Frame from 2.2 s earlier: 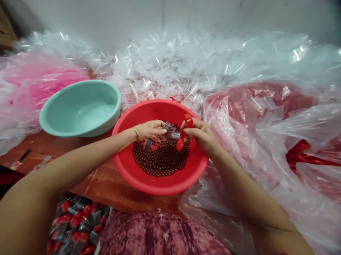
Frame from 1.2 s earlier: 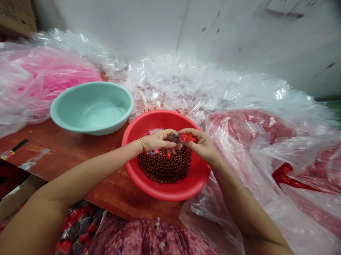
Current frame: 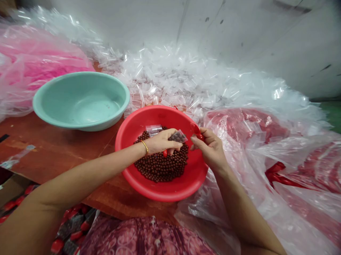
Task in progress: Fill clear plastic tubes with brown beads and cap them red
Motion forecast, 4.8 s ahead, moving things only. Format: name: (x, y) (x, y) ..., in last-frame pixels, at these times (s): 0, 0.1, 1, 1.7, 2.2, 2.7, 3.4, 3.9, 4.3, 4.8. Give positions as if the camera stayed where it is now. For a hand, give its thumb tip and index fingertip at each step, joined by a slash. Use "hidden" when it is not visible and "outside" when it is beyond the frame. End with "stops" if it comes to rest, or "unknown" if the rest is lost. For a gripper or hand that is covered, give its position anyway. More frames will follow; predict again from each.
clear plastic tube: (177, 137) (177, 138) (176, 138) (180, 152) (169, 156) hidden hidden hidden hidden hidden
red cap: (198, 132) (193, 138) (183, 134) (189, 151) (180, 156) hidden hidden hidden hidden hidden
red cap: (165, 153) (165, 153) (165, 153) (165, 153) (165, 153) (165, 153) (172, 152) (177, 136) (200, 125) (215, 127)
clear plastic tube: (155, 132) (155, 132) (155, 132) (155, 132) (155, 132) (155, 132) (158, 142) (164, 141) (170, 140) (177, 138)
left hand: (182, 145)/(181, 141) (182, 147)/(181, 143) (181, 145)/(179, 141) (181, 158)/(177, 156) (164, 163)/(162, 158) unknown
right hand: (190, 137)/(190, 130) (186, 141)/(185, 134) (188, 140)/(182, 129) (204, 120)/(182, 125) (179, 123)/(161, 131) (175, 147)/(174, 142) (163, 140)/(163, 141) (173, 139)/(175, 138) (186, 128)/(187, 129) (199, 122)/(197, 123)

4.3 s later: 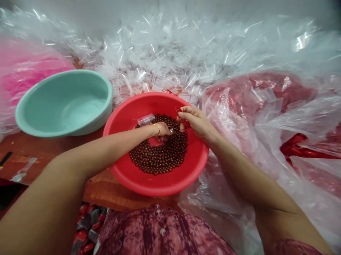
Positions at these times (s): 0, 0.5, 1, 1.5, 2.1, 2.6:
red cap: (178, 111) (192, 111) (189, 118) (180, 113) (182, 123) (171, 117)
clear plastic tube: (165, 129) (173, 126) (164, 127) (163, 124) stops
right hand: (177, 115)/(178, 115) (189, 105)/(188, 107) (186, 109)/(179, 108) (174, 120)/(172, 112) (178, 118)/(171, 119) (171, 121)/(165, 115)

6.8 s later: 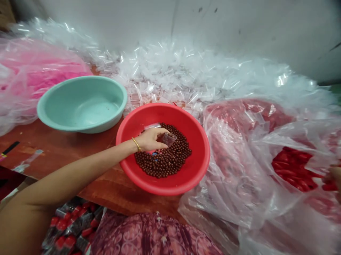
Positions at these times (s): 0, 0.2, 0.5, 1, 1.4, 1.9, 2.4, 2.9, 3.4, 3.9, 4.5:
clear plastic tube: (167, 139) (169, 135) (164, 129) (163, 131) (164, 130) (166, 130) (167, 137) (168, 139) (166, 133) (162, 130) (164, 132)
red cap: hidden (301, 142) (245, 135) (184, 128) (183, 130) (189, 130) (183, 130) (185, 124) (172, 126) (169, 125) (169, 128)
left hand: (167, 147)/(173, 139) (169, 143)/(175, 135) (168, 136)/(169, 131) (167, 140)/(168, 134) (167, 139)/(169, 131) (170, 140)/(172, 132) (167, 145)/(169, 142) (168, 147)/(173, 142) (168, 140)/(171, 136) (168, 137)/(165, 134) (168, 141)/(165, 137)

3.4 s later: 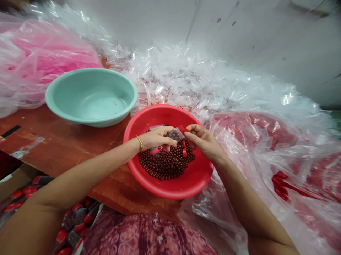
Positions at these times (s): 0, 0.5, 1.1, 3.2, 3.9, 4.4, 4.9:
red cap: (184, 151) (184, 151) hidden (182, 145) (173, 129) (186, 127) (189, 125)
clear plastic tube: (157, 128) (157, 128) (157, 128) (157, 128) (163, 130) (158, 124) (161, 145)
left hand: (178, 143)/(180, 140) (177, 141)/(175, 137) (177, 144)/(173, 139) (53, 179)/(62, 173) (158, 133)/(156, 131) (161, 125)/(156, 124) (159, 151)/(160, 142)
right hand: (185, 132)/(185, 131) (184, 136)/(177, 125) (183, 141)/(177, 125) (183, 151)/(179, 146) (175, 133)/(170, 131) (175, 130)/(173, 131) (180, 126)/(178, 129)

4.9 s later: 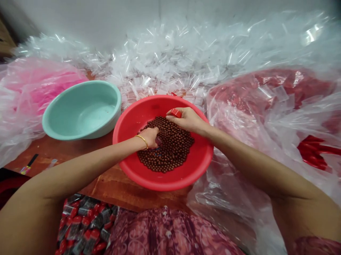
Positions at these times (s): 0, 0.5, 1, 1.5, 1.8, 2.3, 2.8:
red cap: (176, 113) (185, 112) (186, 109) (191, 106) (183, 114) (180, 114) (169, 116)
clear plastic tube: (158, 140) (157, 141) (165, 136) (175, 130) (164, 126) stops
right hand: (166, 117)/(167, 120) (173, 115)/(174, 120) (175, 110)/(177, 115) (178, 107)/(179, 109) (178, 115)/(176, 117) (174, 119)/(173, 113) (170, 120)/(163, 123)

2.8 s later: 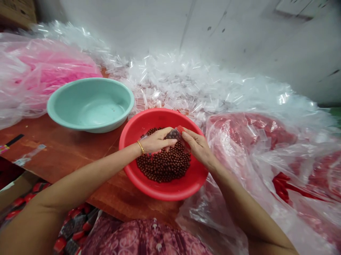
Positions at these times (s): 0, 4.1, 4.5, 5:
clear plastic tube: hidden (175, 138) (166, 135) (169, 140)
red cap: hidden (302, 168) (182, 143) (179, 141)
red cap: hidden hidden (182, 151) (174, 154)
left hand: (177, 142)/(176, 140) (175, 144)/(179, 137) (168, 141)/(168, 136) (171, 146)/(172, 140)
right hand: (181, 133)/(172, 134) (283, 173)/(274, 163) (178, 148)/(179, 145) (181, 133)/(181, 134)

